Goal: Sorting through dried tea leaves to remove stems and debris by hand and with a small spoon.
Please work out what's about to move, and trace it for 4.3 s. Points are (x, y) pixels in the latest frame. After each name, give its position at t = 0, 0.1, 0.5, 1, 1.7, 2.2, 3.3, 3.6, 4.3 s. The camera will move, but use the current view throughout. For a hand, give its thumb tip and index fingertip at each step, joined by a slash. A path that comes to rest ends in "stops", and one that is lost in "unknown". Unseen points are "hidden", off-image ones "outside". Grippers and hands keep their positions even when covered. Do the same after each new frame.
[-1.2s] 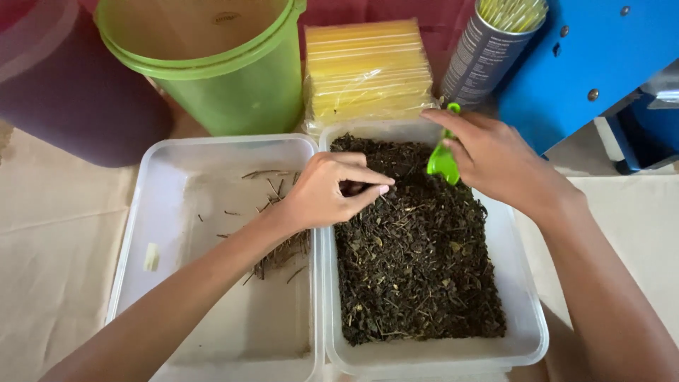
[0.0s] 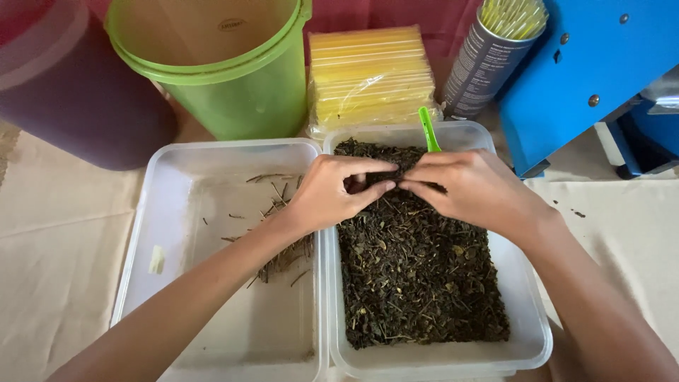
small bunch of tea stems: (390, 178) (396, 180) (397, 181) (380, 174) (372, 168) stops
left hand: (385, 183)/(398, 167) (387, 182)/(398, 174) (387, 182)/(393, 177) (386, 177)/(389, 174) (374, 172)/(378, 167) (375, 175)/(383, 172) (380, 174)/(383, 172) stops
right hand: (411, 184)/(408, 184) (408, 185)/(407, 188) (416, 186)/(412, 190) (420, 208)/(418, 214) (401, 209)/(392, 201) (433, 186)/(424, 180) (441, 187)/(425, 177) (452, 185)/(423, 178) (443, 192)/(424, 193)

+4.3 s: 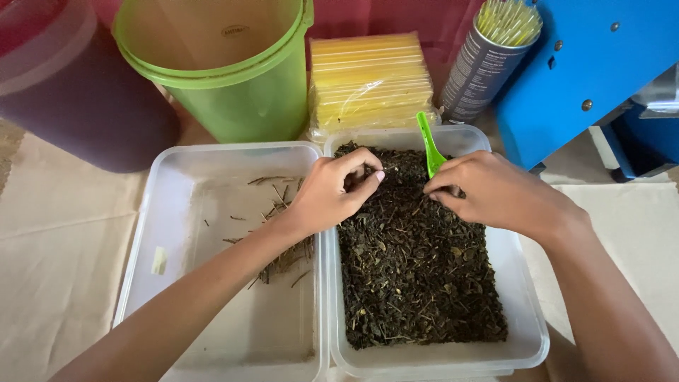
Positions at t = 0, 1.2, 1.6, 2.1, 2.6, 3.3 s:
small bunch of tea stems: (376, 171) (394, 179) (374, 167) (360, 153) (363, 144) (347, 121)
left hand: (380, 177)/(382, 176) (388, 181)/(395, 176) (379, 168)/(387, 167) (366, 146)/(371, 149) (368, 149)/(368, 153) (348, 125)/(350, 131)
right hand: (442, 194)/(423, 196) (407, 186)/(403, 171) (412, 200)/(402, 193) (407, 189)/(404, 185) (414, 193)/(408, 190) (334, 209)/(327, 206)

